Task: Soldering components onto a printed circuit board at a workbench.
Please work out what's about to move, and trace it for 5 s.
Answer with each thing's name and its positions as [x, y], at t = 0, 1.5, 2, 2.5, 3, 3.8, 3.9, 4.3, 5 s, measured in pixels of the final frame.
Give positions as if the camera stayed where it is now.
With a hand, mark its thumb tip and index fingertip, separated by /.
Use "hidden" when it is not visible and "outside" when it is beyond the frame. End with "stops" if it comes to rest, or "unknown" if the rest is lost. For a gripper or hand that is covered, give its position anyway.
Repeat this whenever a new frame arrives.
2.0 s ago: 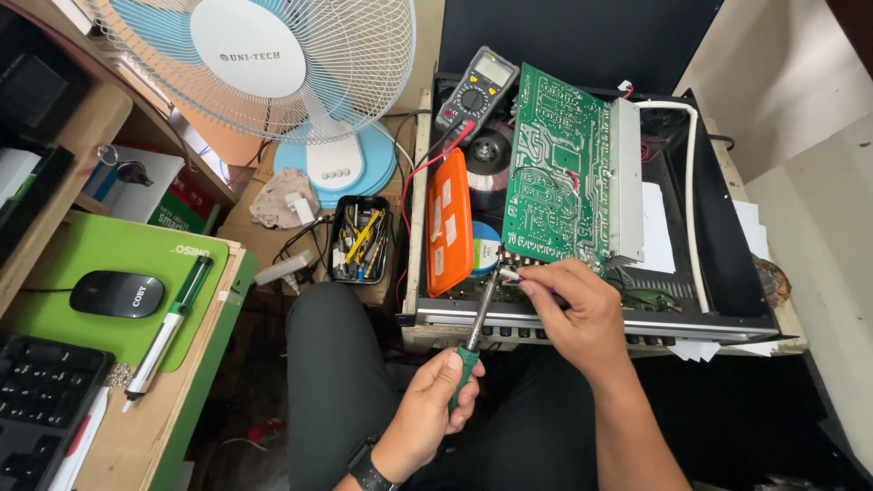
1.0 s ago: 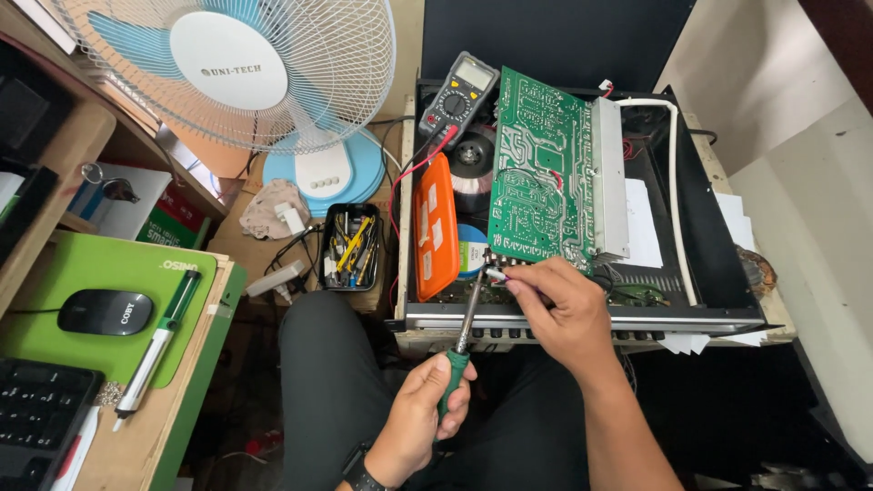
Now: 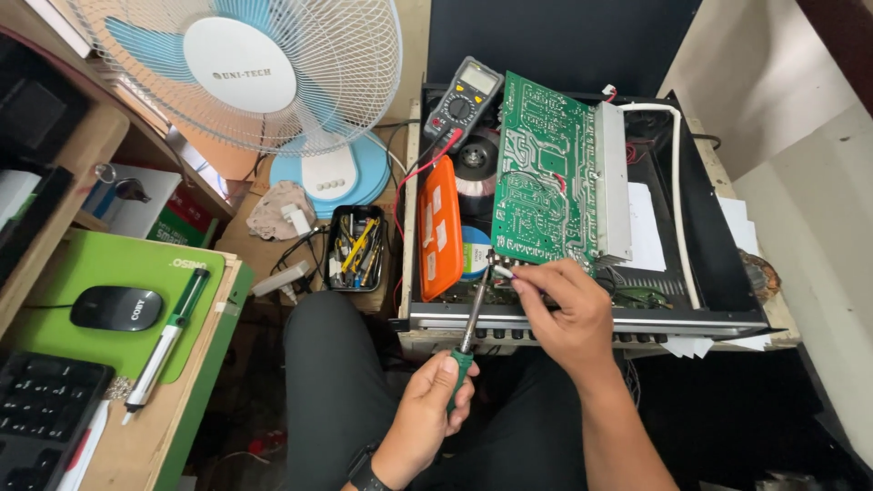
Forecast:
green-handled soldering iron: [465, 348] [469, 349] [486, 347] [479, 347] stops
small tube of solder wire: [506, 273] [511, 269] [535, 274] [522, 272] [516, 269] [512, 271] [515, 271] [514, 274] [521, 268]
left hand: [452, 355]/[478, 373] [477, 363]/[466, 380] [497, 375]/[496, 381] [482, 367]/[496, 363] stops
right hand: [518, 282]/[514, 272] [527, 275]/[520, 267] [554, 275]/[547, 265] [540, 279]/[532, 271] [532, 277]/[525, 267] [529, 280]/[522, 271] [531, 278]/[524, 269] stops

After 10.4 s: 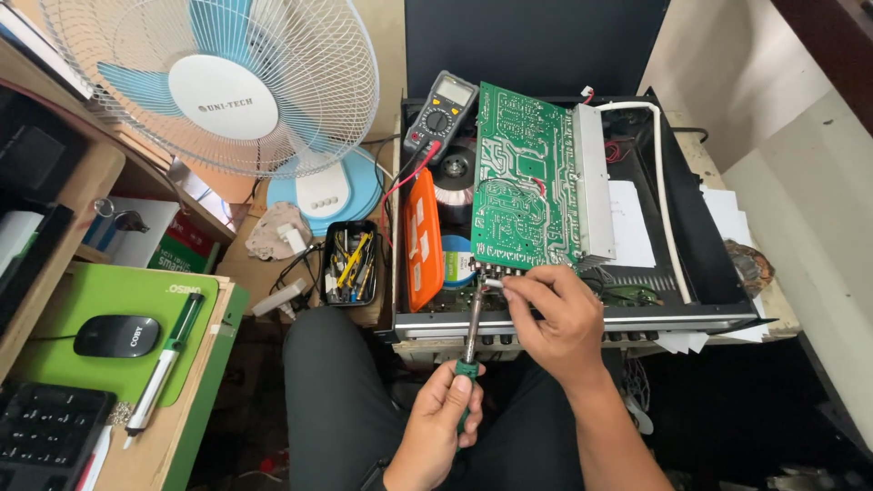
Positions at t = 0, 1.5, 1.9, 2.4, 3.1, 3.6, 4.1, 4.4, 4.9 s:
left hand: [466, 373]/[486, 370] [454, 368]/[483, 380] [453, 367]/[483, 380] [450, 367]/[481, 381] stops

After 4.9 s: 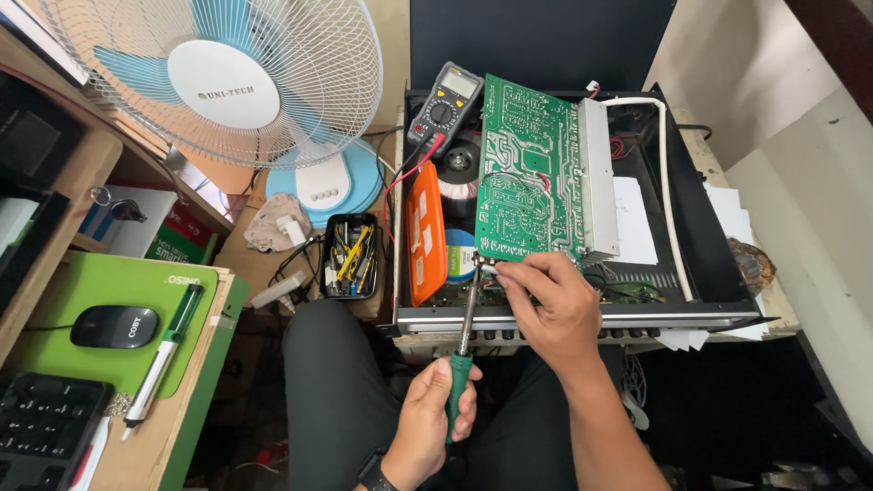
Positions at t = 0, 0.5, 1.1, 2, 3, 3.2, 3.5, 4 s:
left hand: [445, 358]/[479, 374] [445, 358]/[477, 375] [448, 358]/[477, 374] [459, 364]/[469, 378] [464, 365]/[470, 375] [465, 365]/[470, 375] [472, 368]/[473, 375] [478, 369]/[488, 384]

